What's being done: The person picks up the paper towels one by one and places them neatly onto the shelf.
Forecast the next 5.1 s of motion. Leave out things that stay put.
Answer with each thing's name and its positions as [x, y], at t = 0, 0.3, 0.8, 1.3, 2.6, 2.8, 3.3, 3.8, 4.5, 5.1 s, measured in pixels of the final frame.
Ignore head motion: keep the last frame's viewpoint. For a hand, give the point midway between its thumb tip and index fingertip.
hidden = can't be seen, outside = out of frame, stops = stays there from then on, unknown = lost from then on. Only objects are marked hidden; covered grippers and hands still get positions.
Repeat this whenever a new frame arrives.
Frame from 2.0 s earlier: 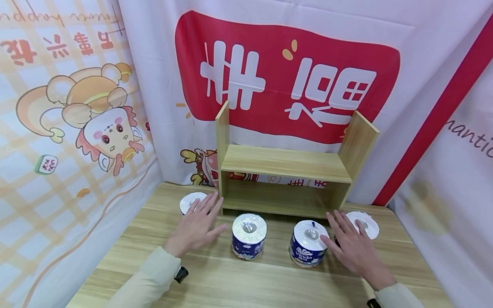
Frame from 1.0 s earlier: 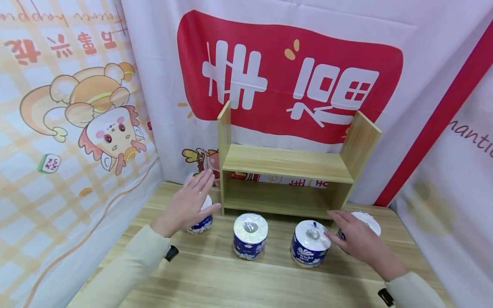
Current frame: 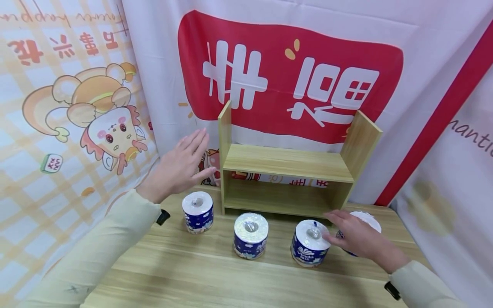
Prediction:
left hand: [210, 154] [214, 144] [221, 133] [227, 127] [224, 126] stops
right hand: [319, 226] [317, 230] [317, 237] [311, 239] [307, 247] stops

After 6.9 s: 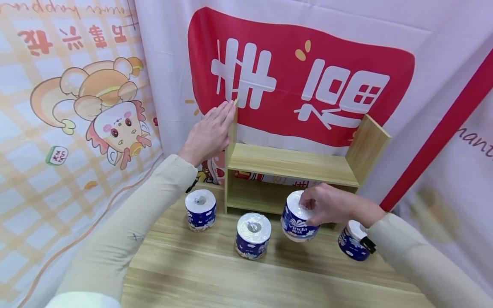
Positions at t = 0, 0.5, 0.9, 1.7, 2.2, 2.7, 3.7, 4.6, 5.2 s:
blue-wrapped paper roll: [301, 216] [297, 204] [294, 192] [280, 172] [276, 158] [270, 152] [259, 146] [255, 147] [254, 148]
right hand: [300, 216] [296, 204] [293, 191] [277, 171] [274, 157] [267, 150] [254, 143] [250, 143] [254, 140]

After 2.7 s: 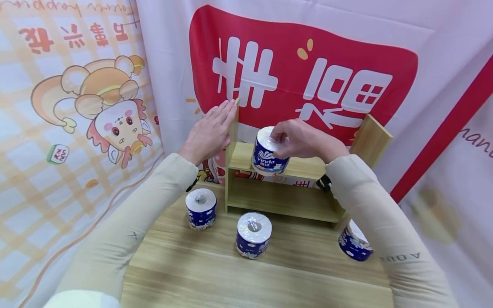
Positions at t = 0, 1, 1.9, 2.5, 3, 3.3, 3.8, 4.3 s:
blue-wrapped paper roll: [271, 151] [260, 145] [256, 147] stops
right hand: [268, 150] [256, 142] [251, 142] [255, 139] [274, 145] [288, 155] [301, 170] [317, 188]

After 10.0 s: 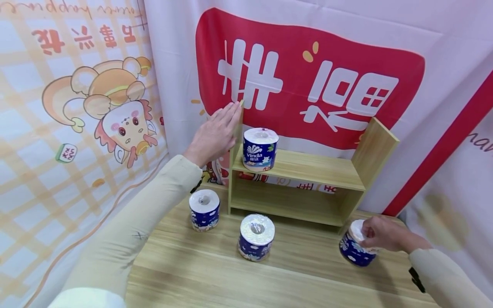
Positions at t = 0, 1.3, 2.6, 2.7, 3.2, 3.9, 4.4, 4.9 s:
blue-wrapped paper roll: [360, 242] [356, 243] [345, 230] [345, 228] [345, 219] [346, 206] [346, 196] [346, 187]
right hand: [358, 242] [355, 241] [346, 229] [345, 226] [344, 216] [345, 204] [344, 194] [343, 185]

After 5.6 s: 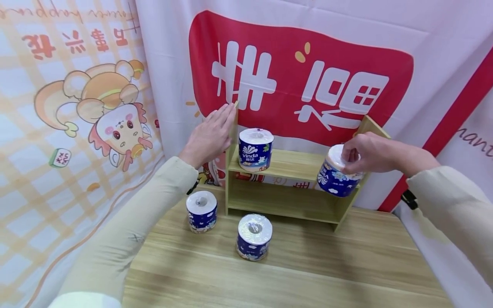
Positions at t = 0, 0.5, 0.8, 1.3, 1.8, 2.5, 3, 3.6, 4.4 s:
blue-wrapped paper roll: [340, 170] [344, 161] stops
right hand: [337, 168] [341, 158] [340, 157] [336, 157] [335, 157] [333, 156] [336, 149] [355, 133] [367, 132]

